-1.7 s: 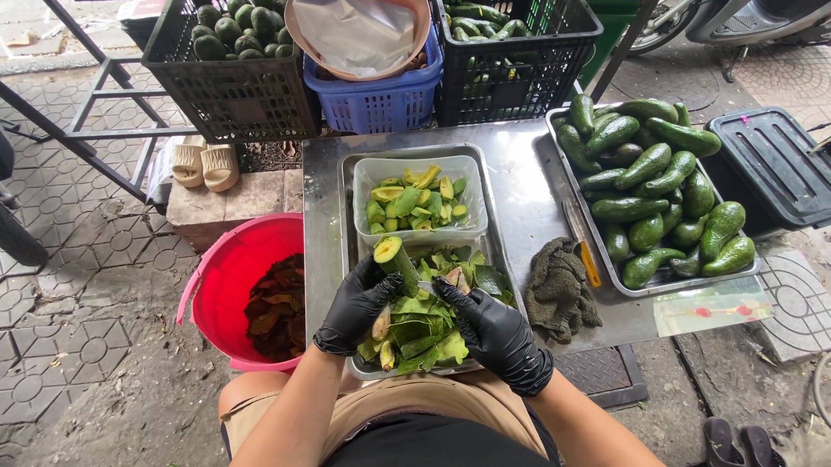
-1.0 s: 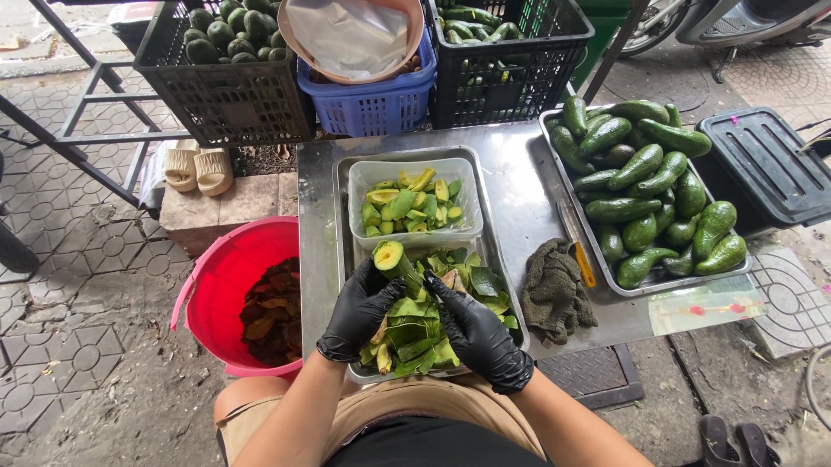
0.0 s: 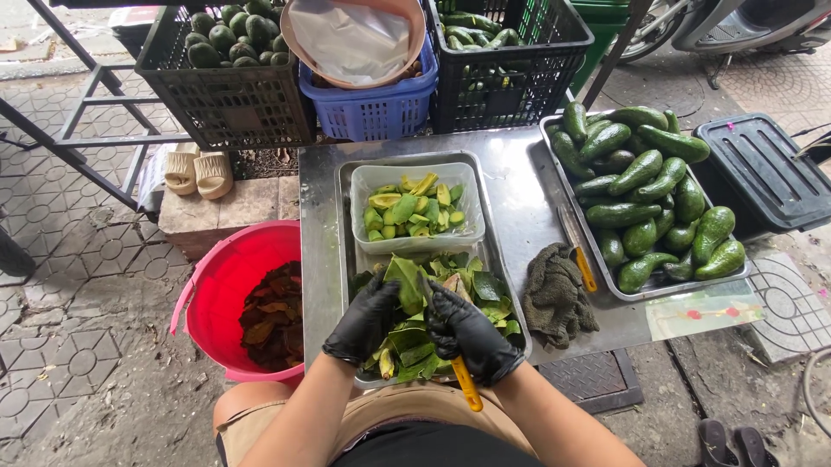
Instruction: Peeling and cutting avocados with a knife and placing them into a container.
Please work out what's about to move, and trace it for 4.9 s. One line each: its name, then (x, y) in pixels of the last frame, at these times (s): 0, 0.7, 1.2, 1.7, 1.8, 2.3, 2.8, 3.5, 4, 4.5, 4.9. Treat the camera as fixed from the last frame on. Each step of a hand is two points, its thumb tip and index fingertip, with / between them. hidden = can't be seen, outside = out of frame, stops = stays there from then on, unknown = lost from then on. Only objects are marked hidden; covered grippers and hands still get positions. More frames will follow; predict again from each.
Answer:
yellow-handled knife: (452, 348) (454, 344) (465, 341) (487, 336) (489, 336) (423, 295) (451, 340) (450, 322) (449, 340) (465, 332) (452, 292)
narrow avocado piece: (404, 283) (393, 274) (396, 276) (389, 277) (382, 273) (388, 268) (389, 268) (398, 277) (400, 273) (386, 268) (406, 251)
left hand: (396, 283)/(404, 266) (380, 274)/(397, 254) (400, 276)/(408, 260) (376, 266)/(396, 249) (366, 260)/(390, 245) (378, 265)/(388, 255) (381, 265)/(385, 250) (401, 287)/(400, 256) (403, 277)/(407, 262) (390, 276)/(396, 255) (406, 264)/(406, 240)
right hand: (440, 291)/(420, 287) (453, 291)/(450, 314) (464, 289)/(465, 317) (489, 282)/(484, 302) (491, 276)/(487, 302) (430, 307)/(425, 272) (437, 286)/(420, 266) (432, 307)/(418, 281) (435, 295)/(421, 277) (465, 273)/(459, 290) (437, 281)/(434, 244)

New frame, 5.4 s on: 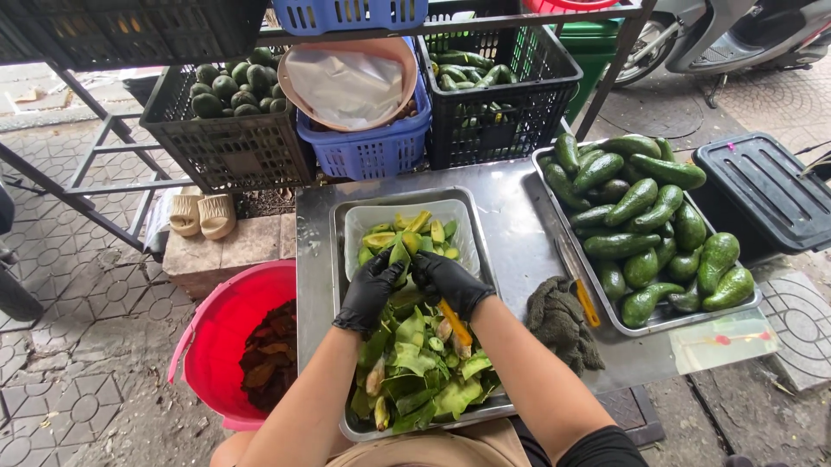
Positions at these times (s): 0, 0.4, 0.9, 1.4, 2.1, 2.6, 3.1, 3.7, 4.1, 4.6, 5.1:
yellow-handled knife: (444, 306) (445, 296) (443, 288) (432, 280) (460, 401) (431, 330) (421, 309) (469, 359) (423, 318) (425, 333) (415, 351)
large avocado piece: (373, 349) (373, 349) (373, 349) (373, 349) (376, 326) (383, 300) (391, 313) (378, 304) (376, 327) (375, 326) (366, 317)
left hand: (401, 264)/(402, 248) (400, 248)/(402, 231) (388, 246)/(392, 233) (388, 240)/(392, 230) (390, 341)/(375, 330) (380, 304)/(391, 284) (378, 305)/(394, 291) (371, 317)/(378, 294) (390, 349)/(380, 305) (390, 351)/(381, 305) (352, 320)/(374, 291)
right hand: (417, 258)/(408, 261) (413, 253)/(407, 229) (417, 239)/(416, 225) (407, 239)/(408, 249) (456, 382)/(441, 385) (433, 360)/(432, 317) (417, 331)/(420, 291) (453, 320)/(443, 319) (472, 353)/(435, 311) (478, 359)/(426, 327) (446, 372)/(424, 336)

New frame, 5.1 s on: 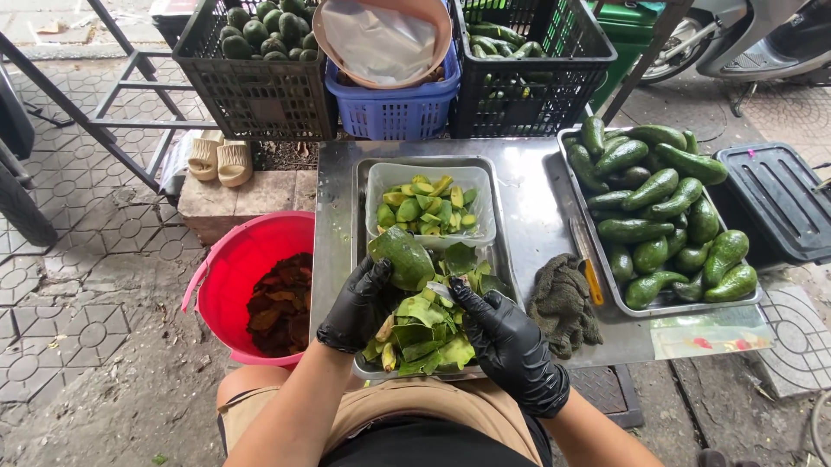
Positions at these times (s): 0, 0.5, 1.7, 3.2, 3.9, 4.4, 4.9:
yellow-handled knife: (445, 294) (446, 284) (480, 317) (451, 299) (444, 288) (439, 278) (465, 335)
large avocado piece: (403, 258) (404, 257) (420, 278) (406, 267) (411, 274) stops
left hand: (387, 262)/(407, 240) (389, 262)/(404, 239) (413, 295)/(416, 252) (394, 278)/(409, 248) (403, 296)/(407, 256) (403, 294)/(406, 259) (393, 295)/(406, 263)
right hand: (471, 318)/(456, 280) (467, 310)/(454, 273) (471, 292)/(460, 265) (468, 320)/(458, 281) (454, 310)/(438, 280) (442, 303)/(436, 268) (452, 294)/(437, 267)

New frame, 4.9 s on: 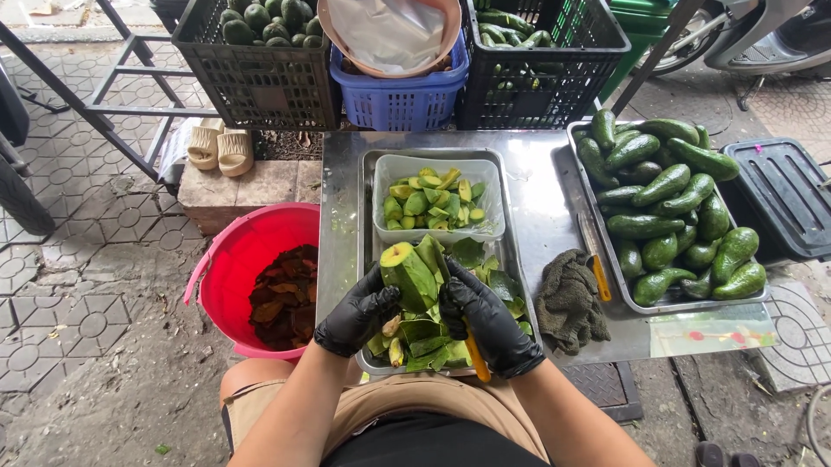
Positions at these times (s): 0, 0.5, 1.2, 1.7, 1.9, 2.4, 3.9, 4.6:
yellow-handled knife: (467, 331) (478, 301) (489, 271) (423, 283) (422, 285) (438, 287) (454, 283) (475, 315)
large avocado piece: (409, 275) (419, 286) (386, 287) (396, 262) (396, 262) (397, 263) (414, 271) (420, 290)
left hand: (394, 291)/(407, 258) (407, 308)/(410, 262) (368, 264)/(420, 267) (387, 262)/(399, 249) (387, 262)/(397, 250) (390, 268)/(391, 251) (417, 273)/(412, 247) (402, 268)/(423, 268)
right hand: (454, 289)/(438, 262) (442, 277)/(438, 265) (469, 273)/(466, 270) (435, 300)/(432, 264) (435, 299)/(428, 263) (437, 294)/(430, 262) (443, 291)/(442, 276) (462, 292)/(457, 295)

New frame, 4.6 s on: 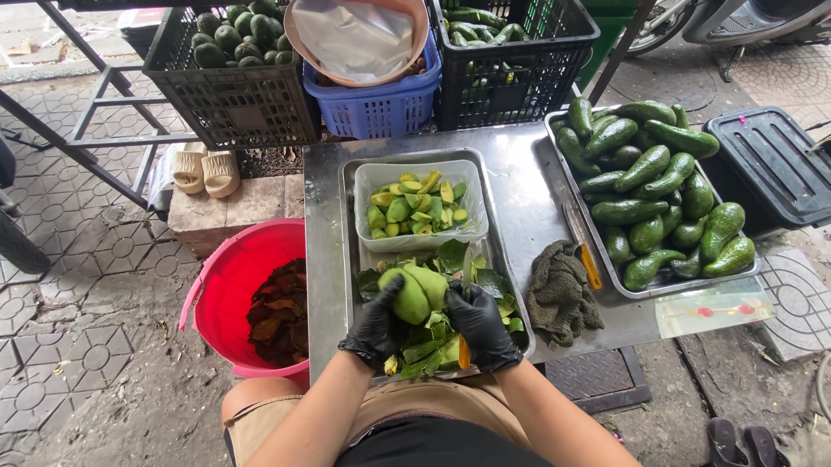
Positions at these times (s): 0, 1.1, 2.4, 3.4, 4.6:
yellow-handled knife: (465, 314) (456, 314) (455, 259) (424, 210) (418, 207)
large avocado piece: (406, 294) (399, 256) (397, 212) (403, 216) (395, 202)
left hand: (385, 275)/(408, 272) (418, 280)/(397, 225) (392, 201)/(401, 195) (399, 201)/(406, 189) (383, 190)/(376, 183)
right hand: (449, 293)/(445, 296) (425, 277)/(413, 246) (443, 222)/(436, 206) (433, 239)/(417, 208) (423, 229)/(420, 189)

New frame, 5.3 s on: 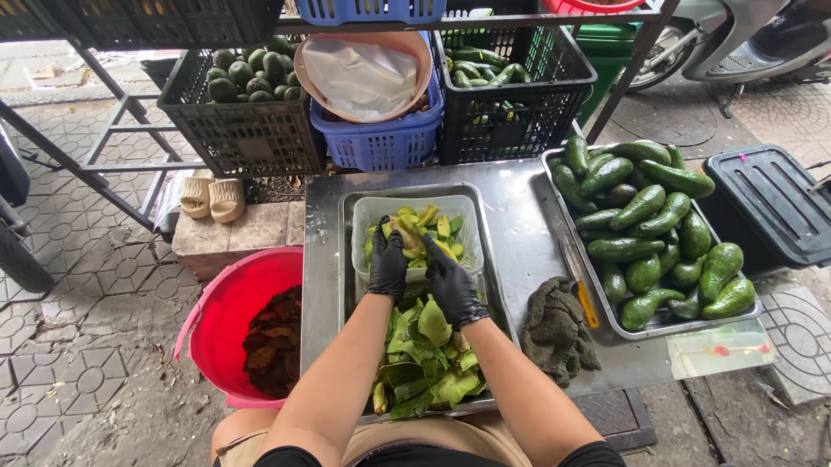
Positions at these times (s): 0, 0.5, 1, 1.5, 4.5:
yellow-handled knife: (423, 246) (439, 248) (422, 243) (431, 240) (364, 315)
peeled avocado half: (434, 323) (434, 323) (434, 323) (434, 323) (250, 376)
left hand: (396, 232)/(391, 217) (389, 221)/(395, 220) (390, 224)/(398, 221) (393, 229)/(405, 223) (271, 371)/(261, 342)
right hand: (435, 267)/(428, 235) (440, 255)/(440, 238) (427, 262)/(426, 234) (433, 257)/(433, 234) (386, 332)/(370, 321)

